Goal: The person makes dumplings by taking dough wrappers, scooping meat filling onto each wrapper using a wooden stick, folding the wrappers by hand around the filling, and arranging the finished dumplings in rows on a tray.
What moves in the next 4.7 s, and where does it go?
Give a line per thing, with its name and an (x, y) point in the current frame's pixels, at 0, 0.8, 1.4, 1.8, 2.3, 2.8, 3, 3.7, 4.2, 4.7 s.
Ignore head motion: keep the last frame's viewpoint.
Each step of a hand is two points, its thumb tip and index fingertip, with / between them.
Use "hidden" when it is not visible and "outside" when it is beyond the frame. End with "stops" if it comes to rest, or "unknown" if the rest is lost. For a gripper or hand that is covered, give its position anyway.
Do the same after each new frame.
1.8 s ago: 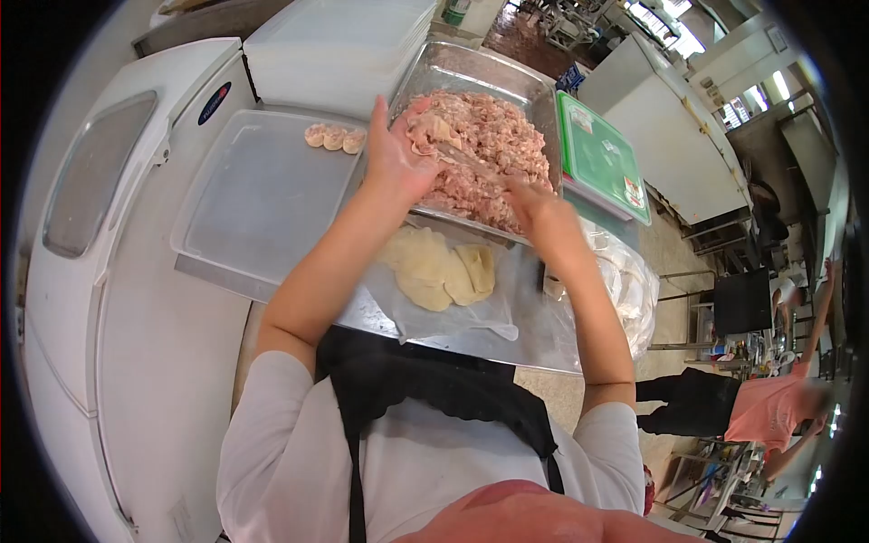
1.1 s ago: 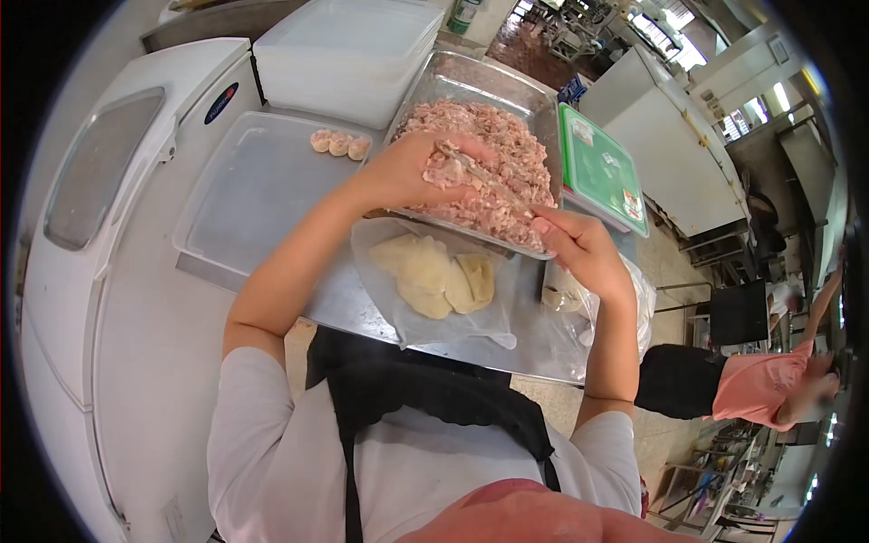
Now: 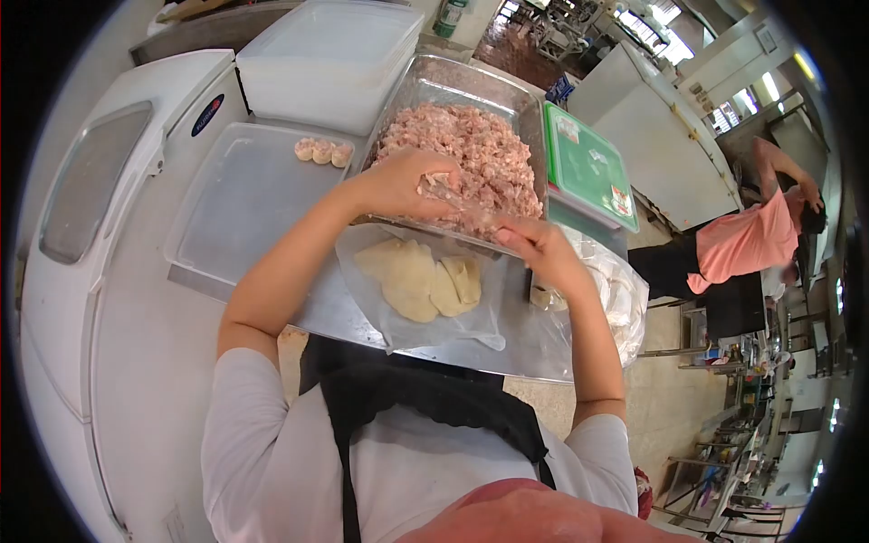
wooden stick: (472, 210) (495, 189) (514, 173) (495, 180) (460, 193) (422, 207) (406, 213) (438, 203) (484, 200) (487, 200)
meat dumpling in a pale wrapper: (434, 183) (319, 120) (289, 153) stops
meat dumpling in a pale wrapper: hidden hidden hidden hidden (392, 259) (391, 258) (387, 252) (401, 252) (459, 175) (425, 174)
left hand: (446, 218)/(454, 187) (331, 144)/(326, 119) (288, 159)/(284, 114) (293, 157)/(290, 115) (386, 266)/(392, 248) (382, 253)/(381, 247) (381, 244)/(380, 243) (393, 232)/(404, 233) (424, 134)/(465, 138) (395, 130)/(433, 141)
right hand: (508, 236)/(504, 218) (503, 217)/(496, 210) (516, 213)/(507, 204) (505, 217)/(499, 208) (457, 215)/(474, 218) (440, 207)/(451, 203) (434, 222)/(442, 218) (461, 214)/(457, 222) (501, 227)/(498, 222) (520, 243)/(517, 225)

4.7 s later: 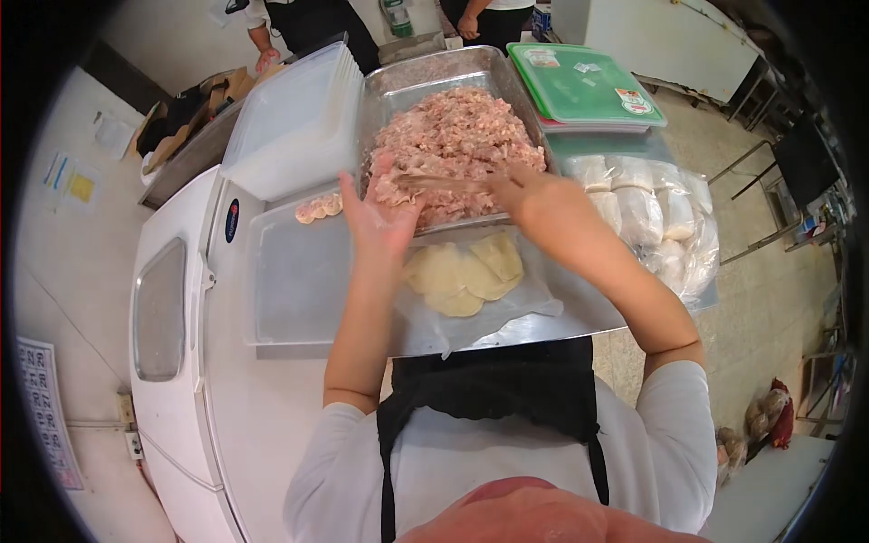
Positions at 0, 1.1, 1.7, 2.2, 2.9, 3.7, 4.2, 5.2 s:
wooden stick: (448, 183) (444, 182) (458, 193) (471, 170) (471, 162) (497, 145) (480, 147) (472, 160)
meat dumpling in a pale wrapper: (395, 187) (402, 178) (410, 196) (395, 195) (321, 182) (291, 216) stops
left hand: (345, 170)/(388, 156) (423, 190)/(418, 177) (433, 213)/(421, 191) (419, 210)/(414, 185) (335, 198)/(325, 176) (296, 218)/(272, 193) (300, 224)/(282, 198) (445, 288)/(440, 262)
right hand: (503, 207)/(493, 190) (498, 204)/(490, 183) (507, 201)/(502, 188) (519, 191)/(515, 176) (513, 183)/(507, 181) (521, 169)/(509, 177) (516, 177)/(510, 176) (479, 189)/(490, 186)

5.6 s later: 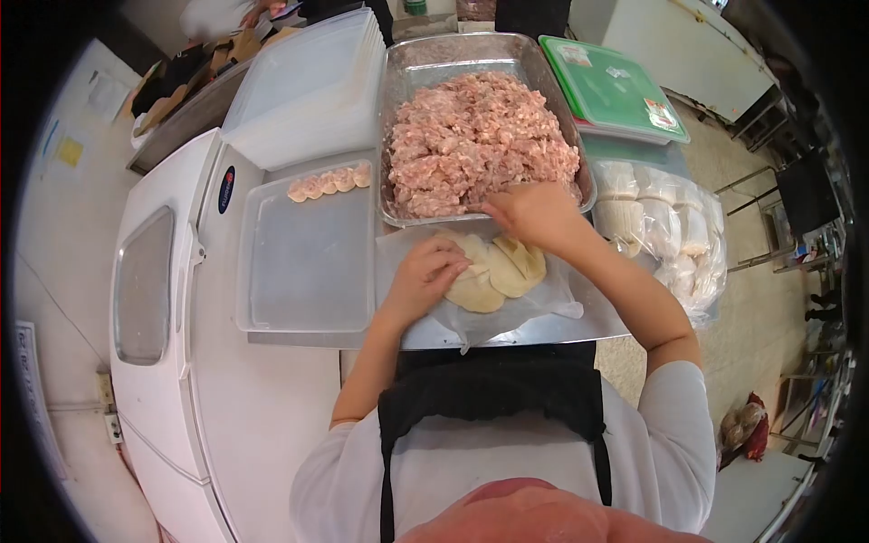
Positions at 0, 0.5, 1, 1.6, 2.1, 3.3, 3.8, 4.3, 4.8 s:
wooden stick: (468, 208) (478, 189) (488, 168) (509, 206) (545, 174) (583, 194) (593, 216) (553, 218) (571, 215)
meat dumpling in a pale wrapper: (466, 251) (469, 254) (471, 236) (497, 247) (481, 188) outside (500, 108) (462, 137) (483, 179)
left hand: (464, 274)/(464, 261) (470, 272)/(467, 260) (464, 227)/(461, 230) (490, 243)/(490, 238) (461, 169)/(469, 164) outside (512, 87)/(509, 85) (467, 112)/(470, 112) (494, 165)/(490, 168)
right hand: (495, 213)/(506, 214) (472, 212)/(487, 209) (505, 185)/(499, 192) (512, 236)/(516, 241) (562, 196)/(549, 210) (603, 207)/(583, 232) (620, 239)/(599, 259) (580, 232)/(562, 256) (595, 227)/(576, 252)

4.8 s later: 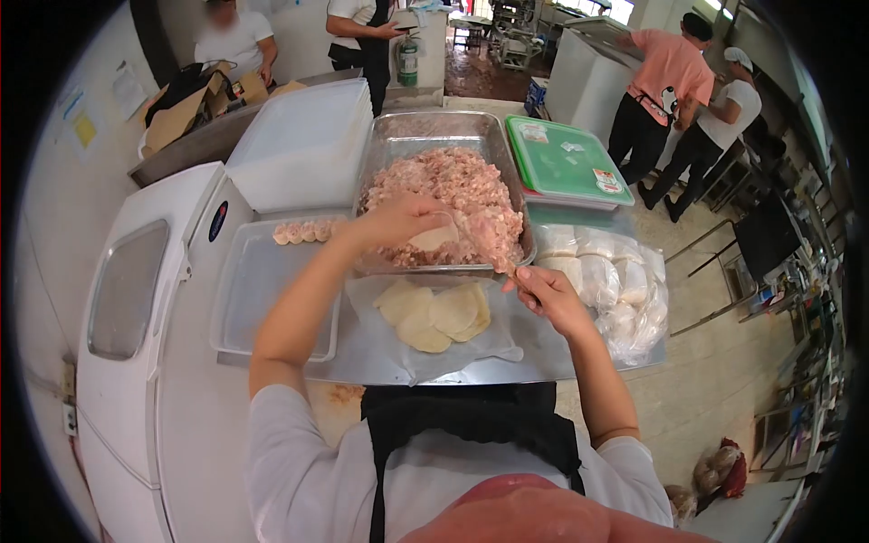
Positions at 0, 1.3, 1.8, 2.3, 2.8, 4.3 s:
wooden stick: (502, 261) (511, 249) (512, 249) (519, 244) (509, 244) (440, 216)
meat dumpling in a pale wrapper: (434, 233) (437, 198) (426, 200) (433, 166) (441, 129) (415, 214)
left hand: (444, 222)/(441, 225) (443, 184)/(442, 184) (438, 190)/(435, 192) (451, 70)/(458, 64) (446, 115)/(446, 116) (376, 197)/(407, 183)
right hand: (521, 268)/(507, 292) (531, 260)/(516, 281) (529, 259)/(515, 280) (536, 254)/(522, 274) (524, 254)/(510, 275) (460, 235)/(454, 235)

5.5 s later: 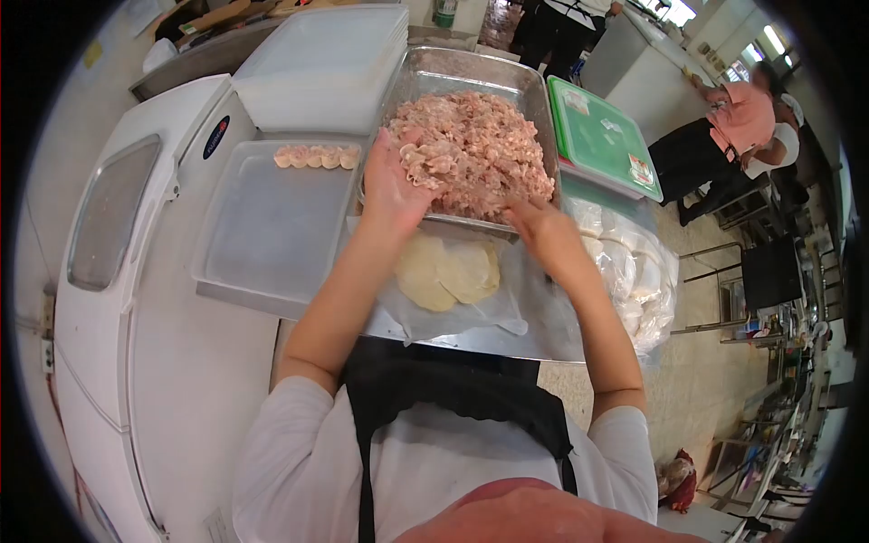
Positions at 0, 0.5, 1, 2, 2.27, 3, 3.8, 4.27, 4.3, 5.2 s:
wooden stick: (472, 186) (513, 175) (455, 192) (491, 181) (485, 202) (476, 171) (464, 198) (477, 208) (475, 204) (490, 157)
meat dumpling in a pale wrapper: (421, 163) (420, 140) (424, 182) (439, 165) (438, 160) (428, 163) (424, 176) (426, 180) (426, 179) (301, 165)
left hand: (385, 131)/(426, 129) (422, 136)/(431, 119) (434, 210)/(440, 171) (454, 187)/(461, 141) (454, 174)/(447, 104) (446, 183)/(438, 153) (444, 203)/(435, 173) (446, 203)/(435, 182) (447, 202)/(435, 181) (316, 179)/(309, 157)
right hand: (518, 219)/(516, 205) (532, 186)/(528, 185) (492, 218)/(486, 209) (526, 203)/(524, 191) (516, 219)/(511, 240) (511, 204)/(513, 188) (510, 218)/(512, 203) (503, 219)/(501, 227) (500, 220)/(500, 225) (512, 190)/(499, 189)

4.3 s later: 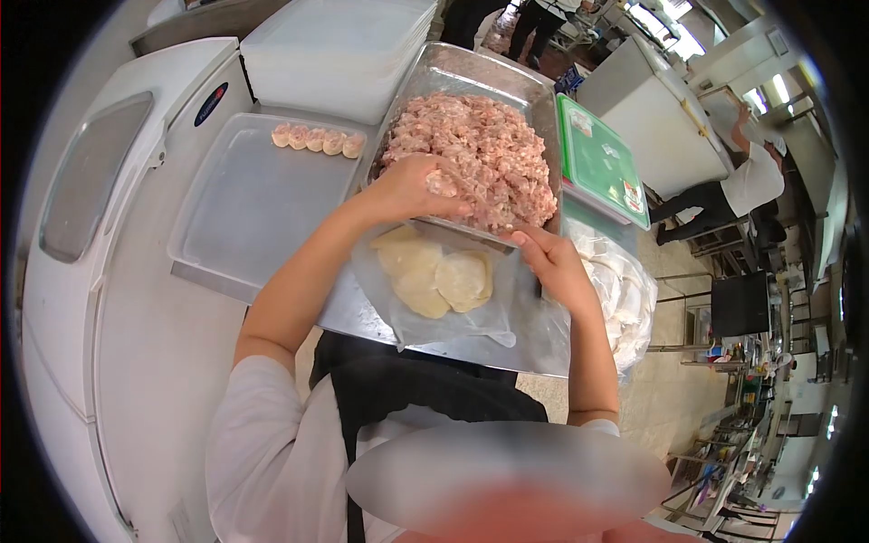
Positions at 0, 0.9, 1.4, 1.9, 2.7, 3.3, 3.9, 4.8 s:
wooden stick: (489, 217) (506, 171) (542, 163) (539, 163) (525, 161) (515, 176) (512, 226) (450, 209)
meat dumpling in a pale wrapper: (441, 183) (307, 147) (265, 131) (267, 130) (274, 139) stops
round dough wrapper: (462, 278) (462, 278) (462, 278) (462, 278) (464, 280) (446, 256) (418, 258) (411, 266)
left hand: (462, 211)/(452, 187) (320, 165)/(315, 140) (268, 141)/(255, 107) (270, 142)/(261, 102) (460, 288)/(474, 266) (458, 257)/(465, 253) (418, 235)/(431, 232) (414, 247)/(432, 242)
right hand: (514, 237)/(509, 240) (523, 207)/(509, 203) (546, 202)/(527, 196) (541, 201)/(525, 196) (533, 208)/(517, 199) (538, 214)/(532, 201) (534, 236)/(545, 243) (484, 219)/(488, 225)

